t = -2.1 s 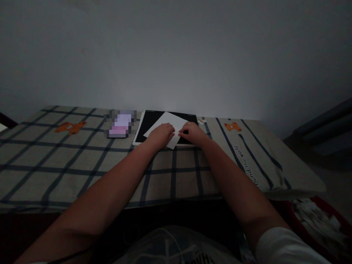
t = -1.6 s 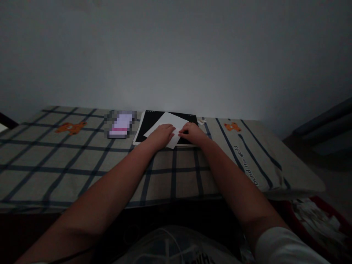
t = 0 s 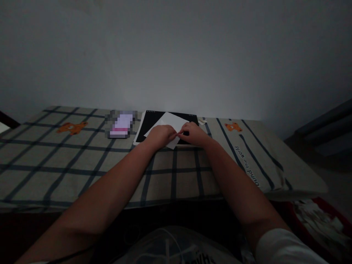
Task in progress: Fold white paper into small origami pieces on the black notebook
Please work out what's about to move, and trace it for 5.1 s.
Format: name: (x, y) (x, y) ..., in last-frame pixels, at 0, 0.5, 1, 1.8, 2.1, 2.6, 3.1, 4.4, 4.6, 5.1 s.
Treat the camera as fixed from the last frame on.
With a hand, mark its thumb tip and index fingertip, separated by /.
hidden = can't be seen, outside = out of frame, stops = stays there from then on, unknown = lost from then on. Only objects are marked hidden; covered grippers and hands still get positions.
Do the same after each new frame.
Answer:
left hand: (177, 134)/(174, 136) (173, 130)/(170, 134) (172, 127)/(169, 131) (174, 136)/(176, 133) (174, 135)/(176, 134) (174, 136)/(176, 136) (175, 136)/(176, 135) (173, 133)/(173, 132) (172, 133)/(174, 132) (170, 131)/(172, 130)
right hand: (179, 136)/(178, 136) (176, 140)/(176, 133) (177, 136)/(175, 131) (184, 128)/(180, 127) (183, 129)/(181, 129) (182, 133)/(180, 133) (179, 134)/(179, 134) (176, 138)/(173, 140) (179, 132)/(176, 132) (180, 132)/(176, 131)

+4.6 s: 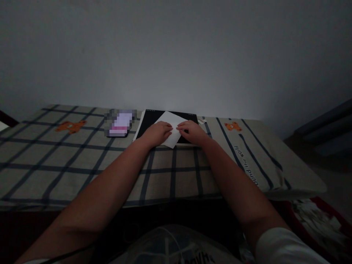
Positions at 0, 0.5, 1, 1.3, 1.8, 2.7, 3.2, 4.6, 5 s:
right hand: (179, 132)/(175, 131) (179, 132)/(175, 131) (182, 133)/(179, 131) (183, 132)/(180, 130) (179, 133)/(177, 132) (182, 130)/(184, 133) (181, 132)/(180, 128) (180, 134)/(180, 134) unknown

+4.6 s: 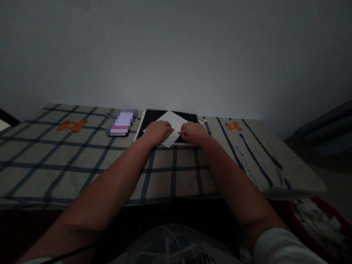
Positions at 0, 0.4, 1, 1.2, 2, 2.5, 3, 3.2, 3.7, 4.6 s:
folded white origami piece: (176, 132) (176, 132) (176, 131) (175, 131) (175, 130) (175, 125) (176, 121) (176, 121) (177, 122) (213, 119)
left hand: (173, 132)/(173, 132) (171, 132)/(171, 132) (172, 132)/(172, 132) (172, 133)/(172, 133) (171, 131)/(171, 121) (170, 123)/(166, 107) (171, 120)/(163, 105) (169, 120)/(161, 104) (170, 124)/(168, 116) (201, 123)/(205, 118)

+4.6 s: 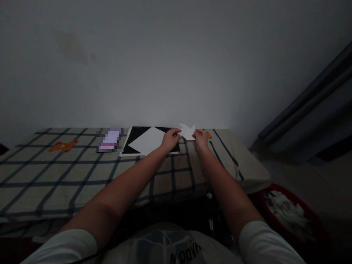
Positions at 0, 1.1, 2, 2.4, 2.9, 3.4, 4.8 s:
folded white origami piece: (187, 132) (196, 134) stops
left hand: (178, 136)/(181, 132) (197, 150)/(196, 143) (153, 158)/(152, 150) (152, 156)/(153, 154) (154, 154)/(155, 153) (146, 149)/(147, 148) (145, 130)/(150, 131)
right hand: (194, 133)/(196, 131) (194, 139)/(191, 139) (160, 152)/(158, 147) (161, 152)/(160, 147) (160, 151)/(158, 152) (163, 150)/(162, 147) (164, 141)/(162, 141)

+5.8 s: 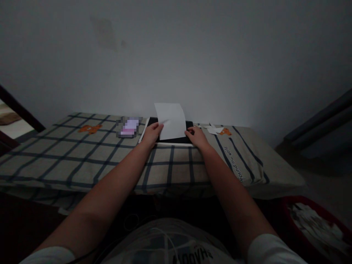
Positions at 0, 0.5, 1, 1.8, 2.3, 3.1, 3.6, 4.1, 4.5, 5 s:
square white paper sheet: (172, 122) (172, 121) (174, 123) (173, 122) (174, 127) (176, 126) (176, 125) (175, 123) (174, 121) (179, 120)
left hand: (164, 125)/(165, 124) (162, 125)/(160, 123) (161, 124)/(160, 124) (161, 124)/(160, 124) (164, 128)/(163, 124) (174, 135)/(171, 122) (172, 131)/(162, 114) (169, 127)/(157, 114) (168, 128)/(161, 114) (166, 128)/(161, 115)
right hand: (186, 132)/(186, 131) (186, 134)/(186, 136) (188, 136)/(186, 134) (188, 134)/(186, 131) (186, 133)/(184, 127) (182, 132)/(181, 133) (185, 128)/(184, 129) (183, 130)/(183, 131) (186, 127)/(188, 121) (195, 122)/(194, 124)

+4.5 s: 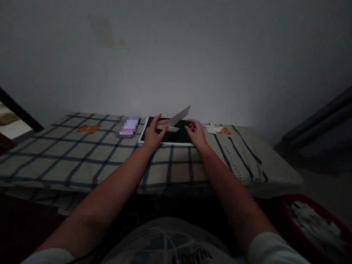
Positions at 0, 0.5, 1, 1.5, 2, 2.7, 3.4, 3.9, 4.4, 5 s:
square white paper sheet: (174, 120) (179, 120) (170, 129) (168, 127) (167, 124) (171, 126) (175, 117) (179, 116) (177, 118) (180, 133)
left hand: (168, 128)/(161, 114) (166, 127)/(160, 115) (166, 126)/(166, 121) (159, 124)/(157, 119) (157, 125)/(156, 119) (162, 124)/(161, 125) (166, 126)/(161, 118) (168, 127)/(166, 129) (164, 127)/(164, 127) (168, 132)/(167, 133)
right hand: (186, 127)/(188, 121) (195, 122)/(194, 124) (174, 140)/(173, 140) (184, 137)/(181, 135) (184, 135)/(183, 136) (184, 137)/(181, 136) (185, 125)/(182, 122) (187, 125)/(188, 127) (187, 129)/(188, 129) (194, 122)/(193, 122)

